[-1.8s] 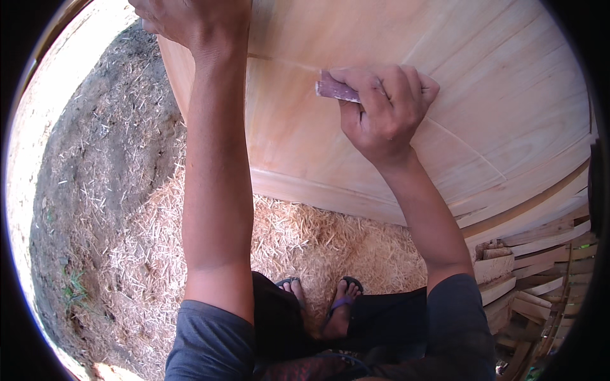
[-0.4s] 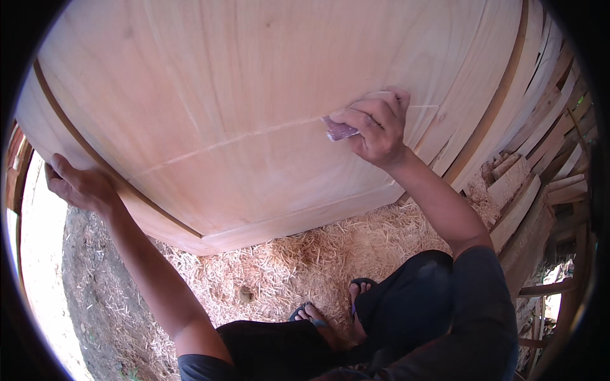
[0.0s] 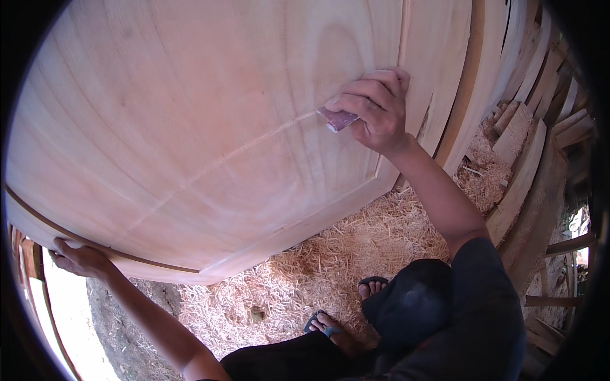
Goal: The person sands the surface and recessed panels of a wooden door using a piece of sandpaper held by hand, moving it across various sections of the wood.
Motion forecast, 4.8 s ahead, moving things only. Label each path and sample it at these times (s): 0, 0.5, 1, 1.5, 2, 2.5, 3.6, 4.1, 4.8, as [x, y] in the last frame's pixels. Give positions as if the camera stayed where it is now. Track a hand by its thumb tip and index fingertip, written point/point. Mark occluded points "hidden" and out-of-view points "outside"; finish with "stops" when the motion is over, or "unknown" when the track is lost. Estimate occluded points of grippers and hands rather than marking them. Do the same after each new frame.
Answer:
folded maroon sandpaper: [347, 114] [408, 121] [356, 199] [342, 189] [339, 204] [340, 205] [372, 149] [404, 64] [380, 122]
left hand: [54, 240]/[52, 245] [229, 213]/[179, 167] [362, 197]/[353, 177] [342, 195]/[328, 186] [338, 202]/[323, 194] [343, 206]/[341, 191] [367, 143]/[360, 142] [379, 50]/[368, 34] [353, 132]/[371, 110]
right hand: [328, 110]/[325, 111] [381, 125]/[384, 114] [365, 187]/[336, 180] [351, 187]/[340, 182] [347, 193]/[330, 188] [348, 195]/[330, 183] [386, 131]/[377, 121] [403, 31]/[380, 39] [391, 105]/[386, 104]

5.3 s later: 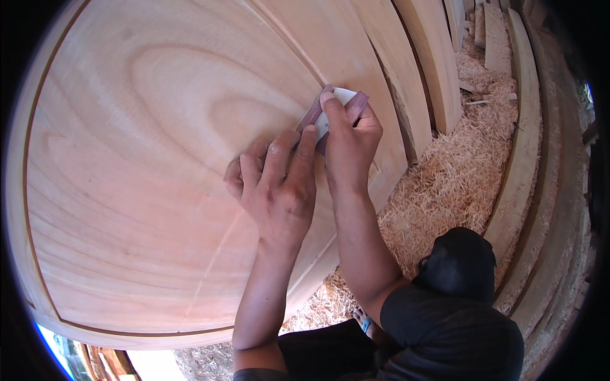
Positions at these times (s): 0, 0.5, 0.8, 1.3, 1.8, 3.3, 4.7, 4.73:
folded maroon sandpaper: [328, 118] [328, 121] [328, 122] [315, 135] [319, 128] [297, 159] [321, 131] [323, 128]
left hand: [304, 154]/[307, 129] [303, 154]/[305, 134] [303, 157]/[304, 138] [270, 187]/[265, 166] [221, 194]/[203, 183] [257, 199]/[234, 179] [240, 208]/[220, 191] [239, 210]/[219, 193]
right hand: [330, 94]/[326, 97] [327, 95]/[324, 98] [327, 95]/[324, 101] [319, 101]/[321, 112] [317, 105]/[321, 119] [295, 130]/[303, 147] [323, 102]/[322, 112] [325, 100]/[325, 109]

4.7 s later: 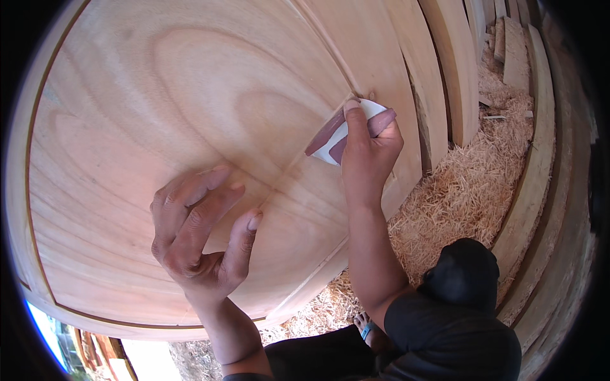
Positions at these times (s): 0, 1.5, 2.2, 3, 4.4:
folded maroon sandpaper: [346, 130] [345, 129] [350, 121] [309, 173] [393, 163]
left hand: [257, 209]/[237, 190] [273, 222]/[247, 205] [281, 218]/[256, 201] [261, 215]/[235, 196] [315, 178]/[280, 137]
right hand: [351, 103]/[349, 112] [348, 97]/[349, 107] [352, 91]/[352, 104] [306, 148]/[309, 157] [422, 139]/[417, 126]

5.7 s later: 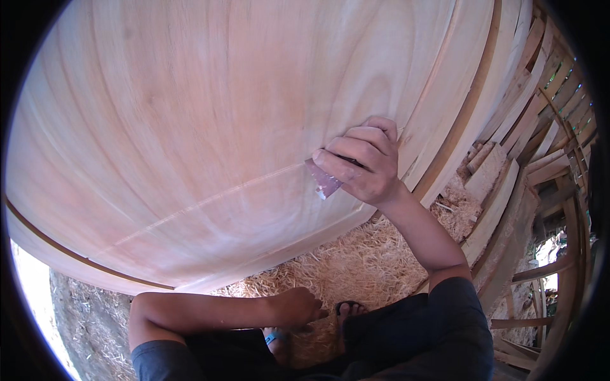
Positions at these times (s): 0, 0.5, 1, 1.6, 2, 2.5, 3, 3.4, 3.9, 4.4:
folded maroon sandpaper: [332, 172] [347, 169] [257, 203] [212, 216] [159, 235] [101, 263] [133, 252] [121, 258] [103, 269] [149, 250]
left hand: [306, 331]/[324, 313] [308, 334]/[327, 318] [328, 331]/[339, 312] [332, 345]/[339, 329] [334, 349]/[347, 333] [340, 364]/[358, 347] [337, 367]/[352, 343] [335, 363]/[352, 344] [341, 364]/[357, 343] [346, 359]/[360, 339]
right hand: [324, 162]/[316, 160] [331, 160]/[330, 152] [257, 190]/[237, 185] [212, 207]/[187, 204] [157, 228]/[146, 224] [106, 253]/[94, 251] [135, 241]/[125, 238] [124, 243]/[112, 243] [107, 260]/[97, 258] [153, 239]/[135, 233]

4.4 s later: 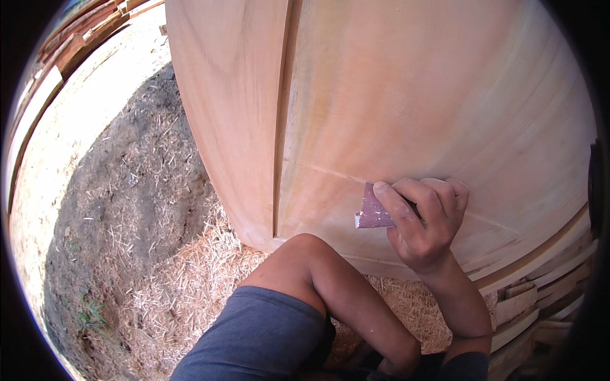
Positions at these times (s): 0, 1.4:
folded maroon sandpaper: [379, 207] [476, 241]
left hand: [369, 378]/[386, 367] [355, 266]/[368, 250]
right hand: [387, 200]/[384, 185] [472, 236]/[480, 228]

